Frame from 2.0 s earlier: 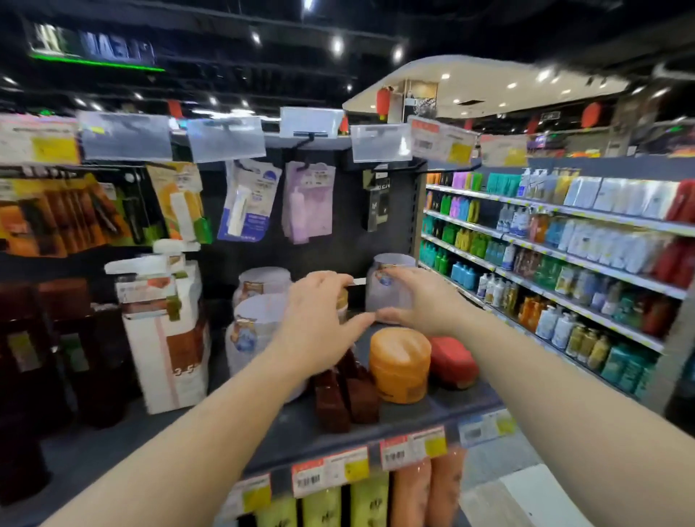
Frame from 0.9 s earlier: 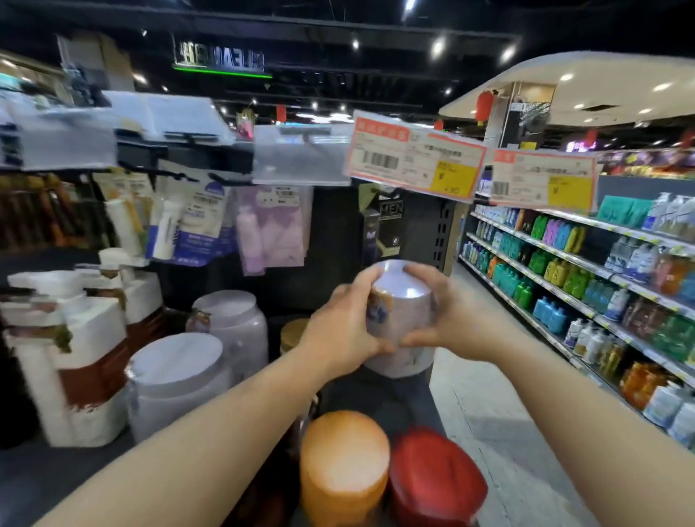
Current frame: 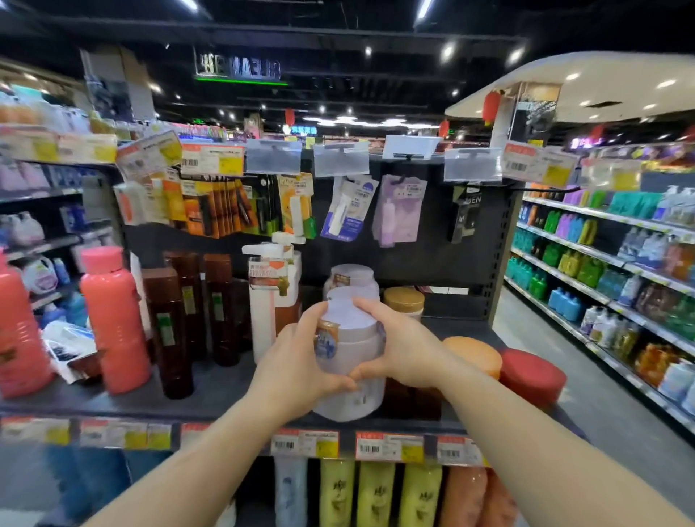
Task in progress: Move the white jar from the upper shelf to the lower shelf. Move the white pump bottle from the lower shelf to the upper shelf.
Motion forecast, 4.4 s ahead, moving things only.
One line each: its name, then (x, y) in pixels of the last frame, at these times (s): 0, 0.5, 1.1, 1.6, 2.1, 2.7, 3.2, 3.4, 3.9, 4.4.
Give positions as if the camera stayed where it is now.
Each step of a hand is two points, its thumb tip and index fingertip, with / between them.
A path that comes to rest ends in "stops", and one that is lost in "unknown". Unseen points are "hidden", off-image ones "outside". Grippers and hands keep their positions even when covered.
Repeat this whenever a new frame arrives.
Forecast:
white pump bottle: hidden hidden hidden hidden hidden hidden (188, 498) (188, 498) (201, 486) (189, 493)
left hand: (365, 388)/(327, 298) (358, 386)/(323, 307) (359, 382)/(321, 309) (360, 383)/(321, 310) (361, 384)/(325, 310) (353, 372)/(304, 294) (192, 431)/(192, 372) (160, 515)/(167, 461) (214, 490)/(201, 458) (188, 524)/(183, 472)
right hand: (348, 375)/(355, 293) (362, 365)/(351, 301) (368, 337)/(354, 286) (373, 330)/(358, 285) (372, 336)/(358, 284) (364, 300)/(357, 247) (189, 398)/(182, 369) (175, 519)/(173, 477) (199, 489)/(206, 469) (186, 521)/(205, 459)

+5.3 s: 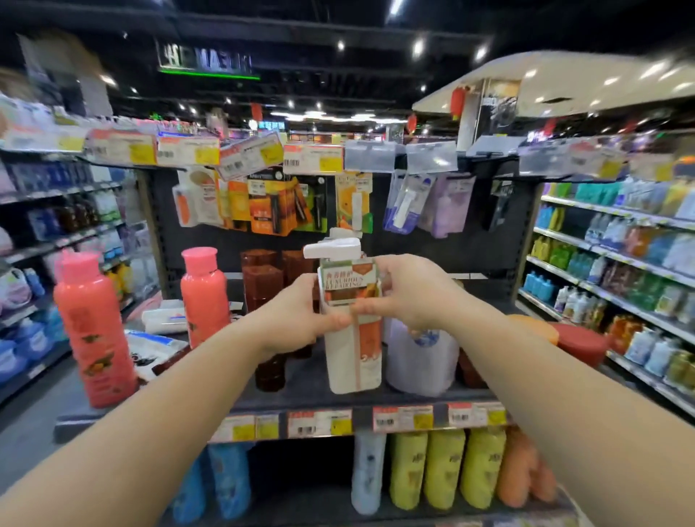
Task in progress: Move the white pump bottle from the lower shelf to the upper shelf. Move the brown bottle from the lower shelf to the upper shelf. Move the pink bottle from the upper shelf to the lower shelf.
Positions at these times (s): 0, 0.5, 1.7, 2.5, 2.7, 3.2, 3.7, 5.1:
brown bottle with green sticker: (264, 299) (264, 299) (264, 299) (304, 317) (308, 315) (305, 314) (304, 313) (306, 302)
pink bottle: (205, 298) (205, 298) (205, 298) (205, 298) (205, 298) (205, 298) (205, 298) (191, 319)
left hand: (356, 318)/(368, 291) (353, 329)/(344, 287) (275, 373)/(236, 341) (313, 369)/(302, 347) (317, 368)/(303, 345) (310, 366)/(303, 344) (311, 366)/(302, 341) (165, 391)/(176, 352)
right hand: (348, 307)/(345, 279) (359, 313)/(364, 289) (298, 368)/(296, 333) (304, 377)/(305, 337) unknown

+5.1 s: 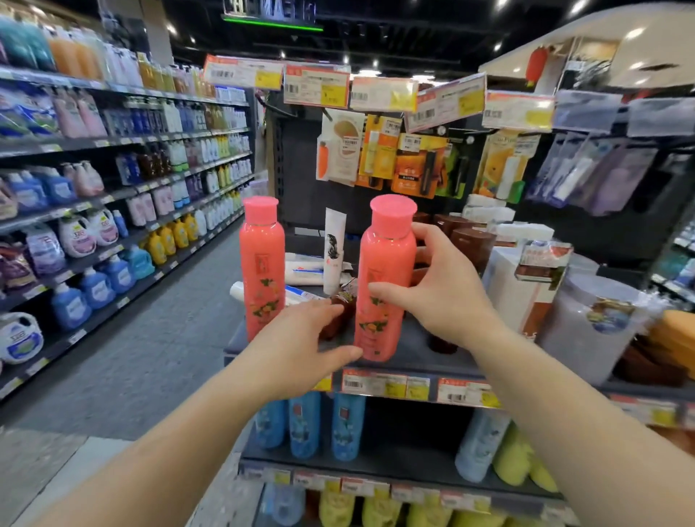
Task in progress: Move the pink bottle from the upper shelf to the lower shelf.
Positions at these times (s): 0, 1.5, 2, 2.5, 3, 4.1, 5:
pink bottle: (384, 279) (437, 412) (450, 467) (438, 430) (432, 434) (430, 426) (435, 423)
pink bottle: (263, 268) (305, 289) (365, 460) (380, 458) (384, 448) (388, 422) (392, 428)
left hand: (359, 347)/(350, 310) (328, 329)/(300, 281) (383, 503)/(361, 449) (393, 493)/(376, 452) (396, 477)/(378, 437) (395, 463)/(386, 442) (427, 478)/(403, 447)
right hand: (369, 288)/(395, 228) (430, 430)/(446, 362) (447, 500)/(456, 431) (432, 450)/(441, 406) (427, 431)/(441, 396) (417, 462)/(429, 439) (435, 464)/(447, 436)

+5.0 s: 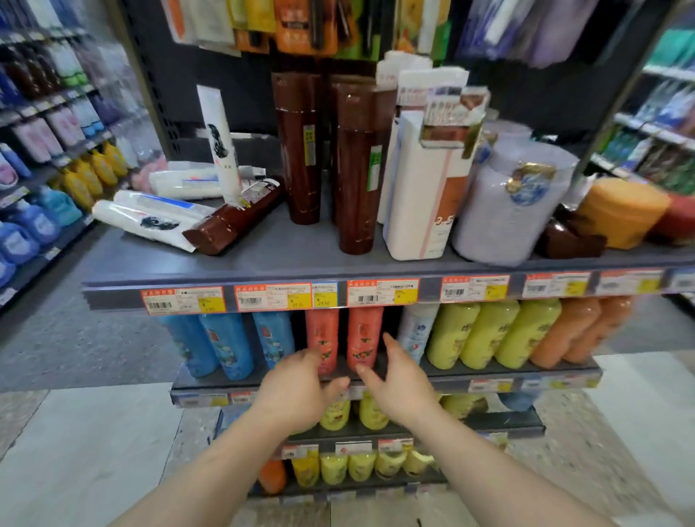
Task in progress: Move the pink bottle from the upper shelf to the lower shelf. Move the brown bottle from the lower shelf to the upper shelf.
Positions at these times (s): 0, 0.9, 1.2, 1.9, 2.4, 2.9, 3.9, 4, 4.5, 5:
brown bottle with yellow sticker: (559, 241) (559, 241) (559, 241) (559, 241) (559, 241) (637, 190) (625, 206) (606, 215) (584, 227) (523, 233)
brown bottle with green sticker: (585, 236) (585, 236) (585, 236) (585, 236) (585, 236) (585, 236) (596, 208) (592, 206) (597, 210) outside
left hand: (347, 376)/(328, 351) (626, 254)/(592, 210) (603, 254)/(567, 213) (597, 260)/(566, 211) (585, 275)/(557, 226) (635, 255)/(605, 202) (659, 231)/(639, 198) (646, 238)/(613, 210) (618, 247)/(593, 221) (568, 250)/(530, 213)
right hand: (358, 362)/(375, 334) (608, 244)/(611, 211) (566, 246)/(569, 211) (557, 236)/(557, 221) (561, 231)/(560, 222) (676, 170)/(658, 164) (592, 246)/(596, 214) (585, 239)/(585, 209) (589, 242)/(590, 198) outside

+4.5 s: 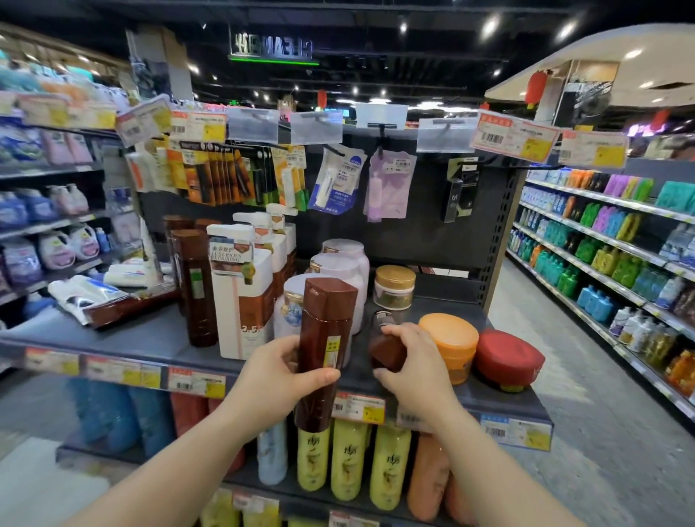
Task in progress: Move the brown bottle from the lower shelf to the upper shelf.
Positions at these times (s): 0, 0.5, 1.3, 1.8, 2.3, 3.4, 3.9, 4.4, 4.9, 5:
brown bottle with yellow sticker: (323, 353) (243, 348) (102, 279) (99, 280) (124, 282) (141, 277) (140, 278) (144, 278) (153, 281) (155, 282)
brown bottle with green sticker: (387, 341) (346, 329) (108, 278) (152, 289) (158, 296) (189, 301) (195, 301) (205, 302) stops
left hand: (336, 374)/(328, 348) (261, 368)/(254, 334) (115, 294)/(110, 278) (115, 294)/(109, 280) (134, 308)/(131, 283) (152, 302)/(147, 280) (153, 303)/(146, 278) (155, 306)/(149, 277) (157, 315)/(158, 285) (159, 317)/(161, 286)
right hand: (372, 369)/(379, 330) (332, 250)/(353, 227) (99, 230)/(137, 213) (127, 314)/(168, 291) (139, 332)/(171, 309) (163, 339)/(187, 321) (169, 340)/(193, 323) (176, 342)/(218, 319) stops

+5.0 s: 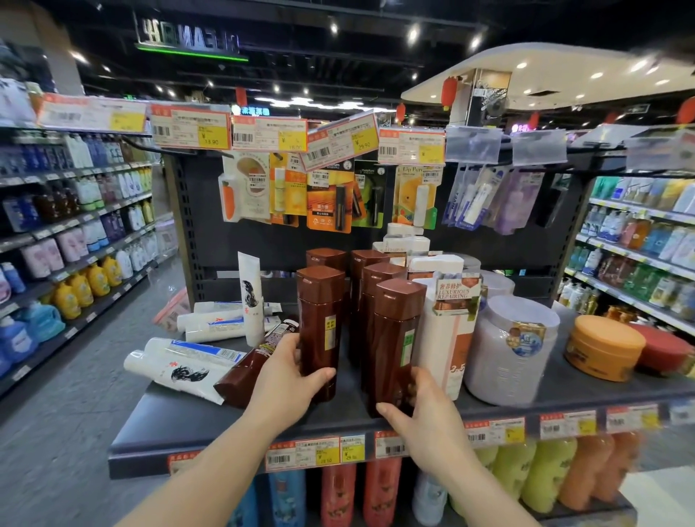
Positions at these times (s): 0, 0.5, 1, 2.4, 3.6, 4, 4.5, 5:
brown bottle with yellow sticker: (320, 332) (331, 328) (331, 321) (331, 321) (331, 321) (331, 321) (325, 280) (325, 279)
brown bottle with yellow sticker: (247, 373) (247, 373) (235, 356) (233, 353) (339, 347) stops
left hand: (332, 373)/(316, 335) (346, 368)/(325, 339) (271, 395)/(250, 350) (250, 410)/(259, 376) (340, 404)/(332, 375) (303, 382)/(294, 367) (322, 384)/(326, 364) (325, 382)/(327, 362)
right hand: (377, 399)/(402, 361) (363, 405)/(380, 394) (279, 417)/(283, 394) (274, 405)/(278, 356) (380, 398)/(408, 386) (367, 414)/(397, 402) (326, 399)/(354, 379) (324, 402)/(351, 383)

